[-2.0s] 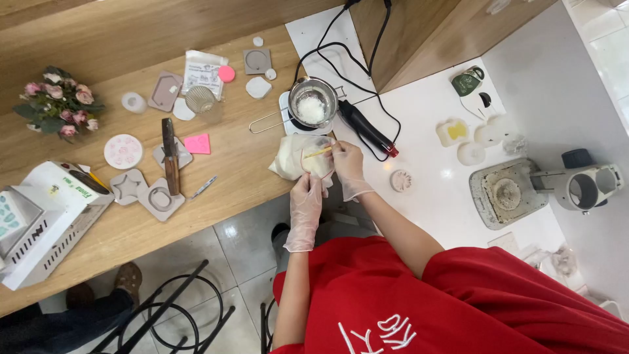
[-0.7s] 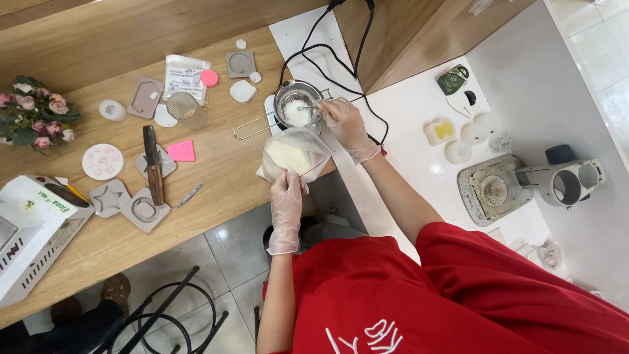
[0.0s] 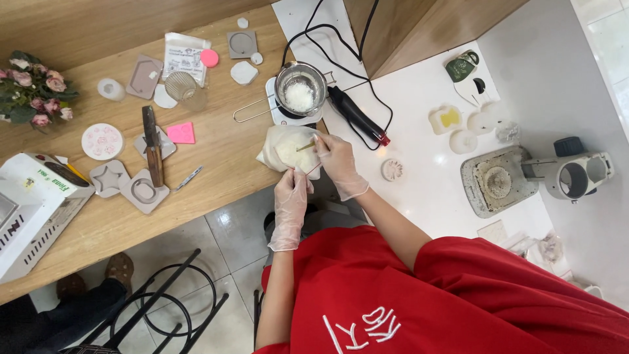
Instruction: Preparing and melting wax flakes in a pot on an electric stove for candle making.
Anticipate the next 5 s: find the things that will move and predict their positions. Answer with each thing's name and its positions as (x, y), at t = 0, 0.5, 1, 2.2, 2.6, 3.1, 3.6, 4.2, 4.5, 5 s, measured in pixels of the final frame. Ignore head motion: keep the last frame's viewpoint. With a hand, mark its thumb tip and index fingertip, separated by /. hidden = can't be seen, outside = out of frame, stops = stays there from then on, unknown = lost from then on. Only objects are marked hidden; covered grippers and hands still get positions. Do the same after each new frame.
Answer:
clear zip bag of wax flakes: (289, 150) (293, 152) (295, 138) (289, 143) (286, 150) (290, 142) (293, 132) (292, 140) (290, 143) (285, 147)
small gold-handled spoon: (308, 146) (312, 145) (326, 112) (306, 142) (304, 149) (313, 130) (333, 78) (326, 110) (304, 138) (304, 140)
left hand: (302, 170)/(308, 188) (303, 171)/(308, 189) (298, 146)/(303, 162) (300, 166)/(307, 182) (303, 168)/(311, 184) (297, 154)/(304, 171) (296, 137)/(300, 150) (298, 162)/(303, 176) (301, 166)/(307, 182) (304, 168)/(308, 183)
right hand: (315, 139)/(314, 139) (332, 132)/(325, 135) (360, 94)/(350, 98) (313, 138)/(313, 136) (319, 139)/(315, 138) (340, 117)/(333, 120) (358, 63)/(350, 67) (344, 95)/(341, 102) (315, 132)/(315, 135) (318, 133)/(312, 136)

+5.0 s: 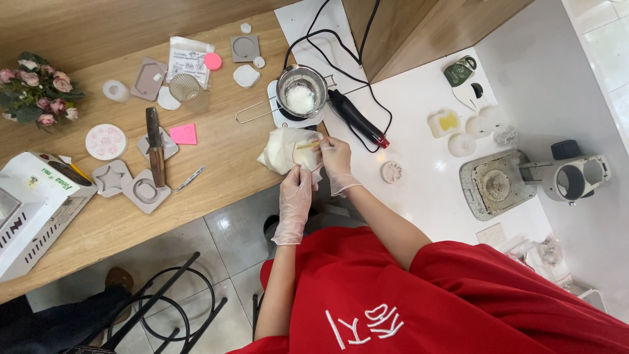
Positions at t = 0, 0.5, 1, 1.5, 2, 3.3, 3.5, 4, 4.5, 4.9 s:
clear zip bag of wax flakes: (289, 150) (295, 143) (299, 134) (297, 132) (291, 139) (293, 131) (294, 132) (296, 130) (291, 136) (283, 142)
small gold-handled spoon: (308, 145) (319, 137) (336, 90) (325, 88) (308, 136) (324, 105) (328, 90) (317, 80) (309, 126) (303, 136)
left hand: (308, 172)/(312, 187) (305, 157)/(311, 174) (304, 137)/(307, 149) (299, 143)/(305, 158) (301, 158)/(309, 175) (299, 137)/(302, 146) (298, 136)/(302, 145) (299, 145)/(305, 159) (297, 154)/(304, 172) (301, 164)/(305, 180)
right hand: (321, 138)/(316, 140) (346, 126)/(340, 128) (370, 77)/(361, 82) (331, 81)/(331, 79) (314, 130)/(314, 130) (354, 85)/(346, 92) (360, 72)/(350, 78) (322, 80)/(319, 76) (321, 118)/(320, 119) (314, 129)/(309, 131)

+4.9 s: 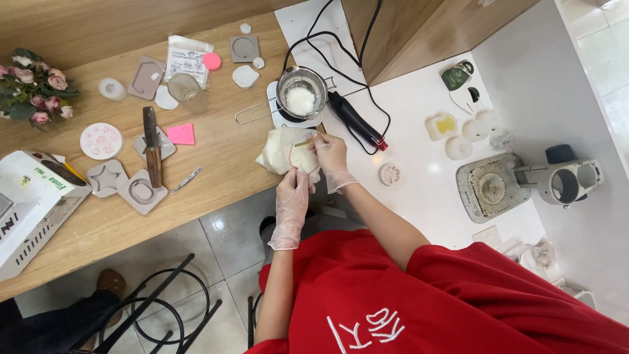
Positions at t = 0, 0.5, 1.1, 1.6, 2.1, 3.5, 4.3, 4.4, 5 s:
clear zip bag of wax flakes: (287, 150) (295, 147) (298, 138) (296, 142) (291, 145) (293, 134) (301, 139) (303, 142) (378, 139)
small gold-handled spoon: (305, 143) (315, 139) (334, 90) (322, 92) (309, 147) (327, 88) (321, 96) stops
left hand: (305, 172)/(309, 188) (301, 165)/(308, 180) (302, 149)/(306, 163) (300, 163)/(307, 179) (310, 171)/(313, 187) (299, 144)/(304, 158) (274, 138)/(278, 146) (272, 141)/(258, 136) (340, 142)/(352, 146)
right hand: (316, 136)/(310, 138) (340, 126)/(335, 128) (369, 74)/(360, 78) (339, 88)/(337, 90) (317, 138)/(319, 141) (351, 72)/(346, 74) (339, 138)/(341, 116) (339, 168)/(334, 138) (420, 124)/(424, 119)

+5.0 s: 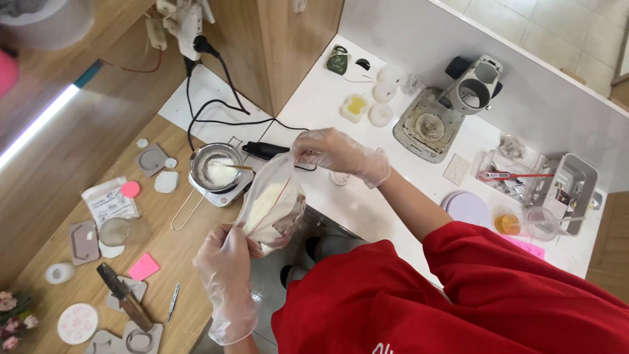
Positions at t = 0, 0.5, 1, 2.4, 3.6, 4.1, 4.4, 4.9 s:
clear zip bag of wax flakes: (271, 205) (327, 76) (320, 63) (320, 59) (321, 59) (323, 66) stops
left hand: (236, 235)/(250, 229) (306, 90)/(310, 89) (292, 68)/(291, 72) (324, 67)/(289, 52) (323, 112)/(310, 109) (275, 196)/(275, 192) (245, 235)/(243, 231) (193, 308)/(202, 295)
right hand: (302, 163)/(300, 158) (358, 37)/(358, 32) (343, 17)/(339, 16) (341, 35)/(336, 27) (340, 32)/(343, 23) (324, 112)/(322, 107) (238, 193)/(245, 172) (240, 182)/(250, 179)

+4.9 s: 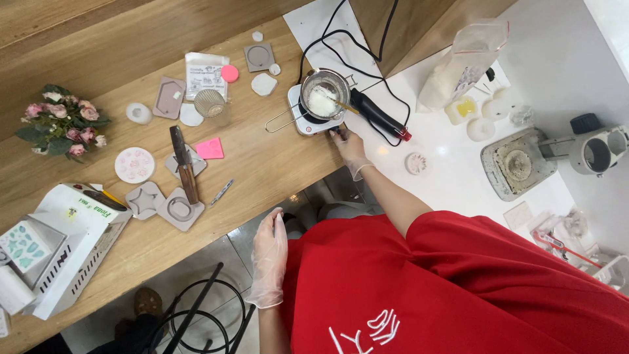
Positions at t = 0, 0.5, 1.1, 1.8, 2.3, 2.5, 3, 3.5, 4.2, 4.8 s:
small gold-handled spoon: (341, 103) (341, 103) (341, 103) (341, 103) (341, 103) (341, 103) (341, 103) (341, 103) (348, 126) (327, 110)
steel melting pot with wire handle: (324, 95) (324, 95) (324, 95) (324, 95) (324, 95) (324, 95) (324, 95) (322, 105) (328, 118) (321, 119)
left hand: (277, 219)/(281, 211) (280, 205)/(284, 200) (310, 179)/(312, 178) (334, 168)/(332, 170) (338, 172)/(335, 173) (339, 173)/(334, 175) (299, 143)/(289, 140) (297, 132)/(295, 136) (248, 163)/(248, 156) (309, 169)/(296, 146)
right hand: (330, 132)/(337, 133) (329, 133)/(337, 133) (330, 135)/(338, 135) (330, 135)/(338, 136) (331, 133)/(338, 137) (331, 134)/(338, 134) (347, 136)/(346, 122) (345, 127)/(344, 122) (369, 125)/(370, 118) (330, 100)/(327, 101)

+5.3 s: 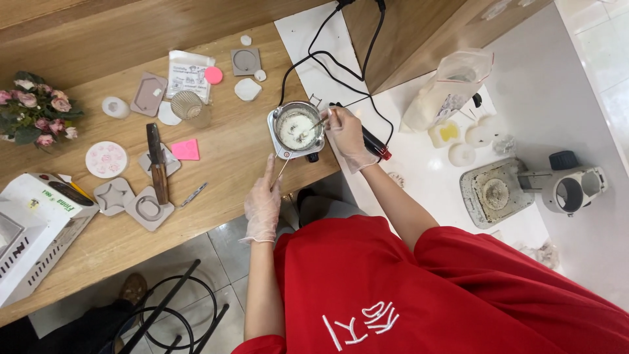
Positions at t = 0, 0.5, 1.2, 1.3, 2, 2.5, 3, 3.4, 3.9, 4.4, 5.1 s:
right hand: (330, 110)/(322, 113) (315, 112)/(310, 117) (318, 106)/(312, 109) (313, 112)/(306, 117) (320, 114)/(315, 112) (306, 116)/(301, 115) (306, 123)/(303, 126) (321, 115)/(322, 118) (324, 110)/(317, 113) (329, 110)/(321, 116) (318, 119)/(310, 125)

